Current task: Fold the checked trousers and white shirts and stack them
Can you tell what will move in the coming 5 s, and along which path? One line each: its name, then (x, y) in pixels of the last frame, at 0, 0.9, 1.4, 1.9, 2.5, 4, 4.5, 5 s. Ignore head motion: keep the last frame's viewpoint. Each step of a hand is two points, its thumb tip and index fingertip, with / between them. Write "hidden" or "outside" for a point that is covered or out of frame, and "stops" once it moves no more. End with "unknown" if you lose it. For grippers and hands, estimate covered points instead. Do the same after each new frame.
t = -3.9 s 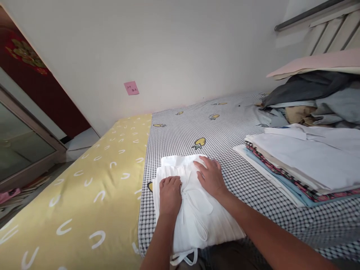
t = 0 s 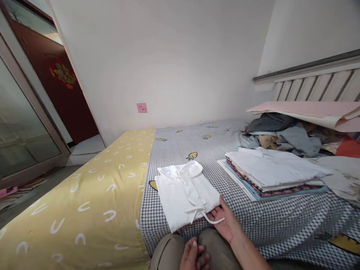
white collared shirt with ribbon ties: (186, 195) (193, 213) (191, 215) (191, 212) (192, 211) (191, 216) (192, 214) (192, 210)
left hand: (194, 236)/(197, 237) (172, 237)/(171, 233) unknown
right hand: (219, 192)/(212, 194) (231, 224)/(233, 221) (184, 223)/(177, 208) (188, 231)/(176, 214) (210, 187)/(206, 184) (215, 181)/(211, 181) (215, 178)/(212, 179) (207, 169)/(205, 168)

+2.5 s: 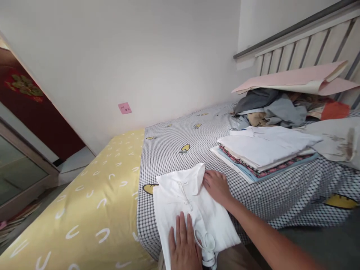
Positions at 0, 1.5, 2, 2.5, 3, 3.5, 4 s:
white collared shirt with ribbon ties: (191, 210) (192, 215) (193, 212) (192, 208) (192, 218) (196, 216) (196, 216)
left hand: (195, 237)/(189, 216) (150, 210)/(154, 204) (163, 180)/(156, 180) (154, 184)/(154, 186) (150, 192)/(153, 195) (164, 195)/(172, 188) (168, 186)/(167, 180)
right hand: (206, 180)/(202, 177) (210, 172)/(207, 173) (211, 169)/(207, 170) (201, 161)/(199, 160) (215, 164)/(212, 162) (197, 176)/(190, 175) (193, 174)/(189, 170)

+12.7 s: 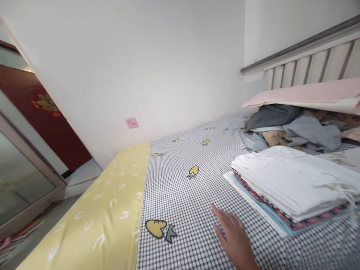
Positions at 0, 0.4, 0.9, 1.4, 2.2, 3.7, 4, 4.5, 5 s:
right hand: (215, 224)/(212, 205) (220, 214)/(225, 199) (210, 212)/(212, 194) (208, 212)/(209, 194) (220, 217)/(224, 198) (219, 217)/(221, 198) stops

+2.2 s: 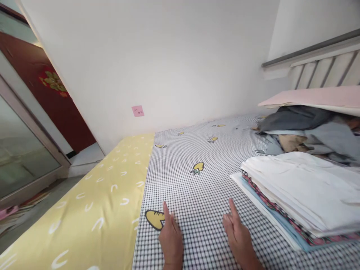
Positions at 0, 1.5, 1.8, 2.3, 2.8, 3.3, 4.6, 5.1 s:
left hand: (170, 216)/(163, 206) (174, 223)/(169, 209) (174, 222)/(169, 209) (174, 222)/(169, 209) (174, 222)/(168, 209) (175, 222)/(170, 207) (171, 227)/(167, 212) (169, 235)/(164, 220)
right hand: (225, 217)/(230, 199) (224, 218)/(228, 198) (223, 217)/(227, 198) (223, 217)/(228, 198) (224, 217)/(227, 198) (223, 218)/(227, 198) (221, 227)/(223, 206) (220, 229)/(221, 209)

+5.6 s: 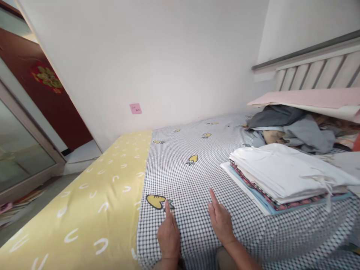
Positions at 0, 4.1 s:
left hand: (170, 215)/(164, 205) (178, 222)/(176, 208)

